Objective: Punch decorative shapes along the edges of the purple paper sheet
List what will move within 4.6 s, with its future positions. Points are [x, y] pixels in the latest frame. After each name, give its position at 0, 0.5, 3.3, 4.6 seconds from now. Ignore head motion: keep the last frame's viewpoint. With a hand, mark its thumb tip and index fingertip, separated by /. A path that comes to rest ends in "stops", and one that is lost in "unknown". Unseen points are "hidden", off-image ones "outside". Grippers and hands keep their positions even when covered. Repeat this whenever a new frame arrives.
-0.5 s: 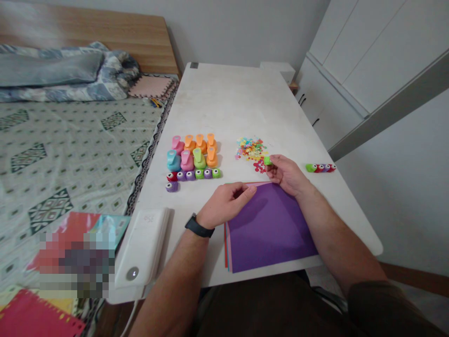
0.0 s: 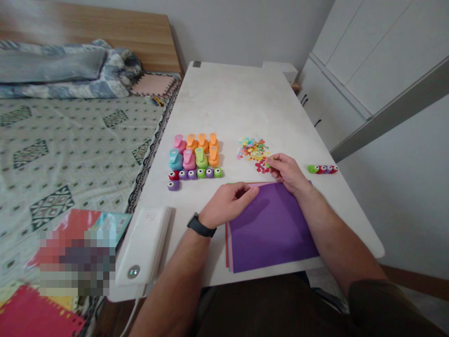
small green craft punch: [267, 161] [269, 162] [185, 186] [185, 186]
small green craft punch: [312, 169] [312, 169] [312, 169] [265, 181]
right hand: [266, 160]/[270, 162] [270, 162]/[270, 161] [230, 170]/[232, 160] [266, 188]/[260, 175]

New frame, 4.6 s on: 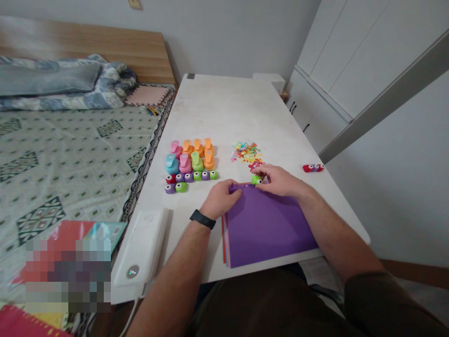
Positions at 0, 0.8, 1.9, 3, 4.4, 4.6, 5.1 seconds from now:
right hand: [258, 186]/[252, 174] [256, 191]/[251, 180] [256, 189]/[252, 178] [255, 192]/[250, 184] stops

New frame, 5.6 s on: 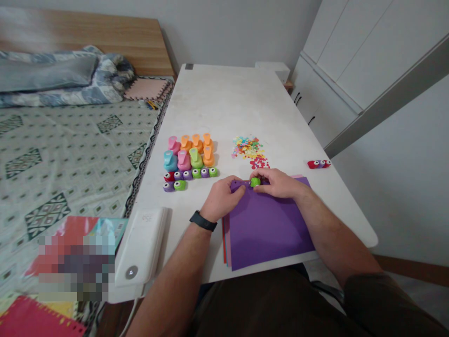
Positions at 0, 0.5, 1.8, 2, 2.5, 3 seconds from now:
small green craft punch: [255, 182] [255, 181] [255, 181] [256, 178] [259, 166] [261, 164]
right hand: [256, 190]/[252, 183] [255, 190]/[252, 184] [255, 190]/[251, 183] [256, 187]/[252, 179] [260, 166]/[256, 165] [264, 159]/[258, 163]

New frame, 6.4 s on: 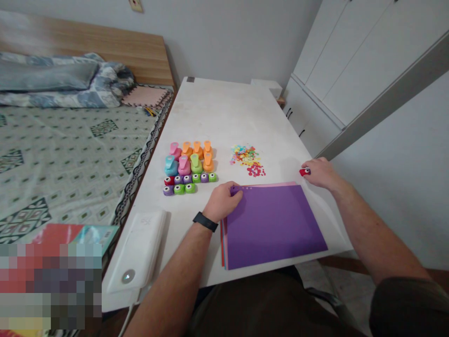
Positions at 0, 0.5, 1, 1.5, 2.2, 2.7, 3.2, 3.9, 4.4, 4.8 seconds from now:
small red craft punch: [304, 171] [289, 169] [263, 178] [261, 180] [260, 185] stops
right hand: [304, 174]/[303, 169] [290, 172]/[286, 164] [262, 185]/[258, 174] [259, 188]/[255, 178] [258, 196]/[255, 185] [259, 195]/[254, 186] [259, 194]/[255, 187] stops

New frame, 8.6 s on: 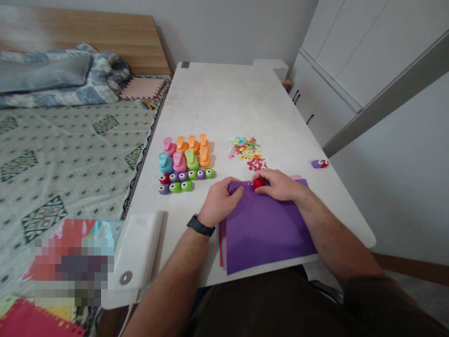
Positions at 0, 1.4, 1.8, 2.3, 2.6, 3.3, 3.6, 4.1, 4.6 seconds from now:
left hand: [242, 188]/[244, 187] [244, 189]/[244, 188] [248, 190]/[246, 188] [252, 188]/[249, 183] [252, 189]/[251, 181] [252, 193]/[252, 184] [253, 194]/[252, 184] [247, 190]/[249, 183] [247, 190]/[249, 184]

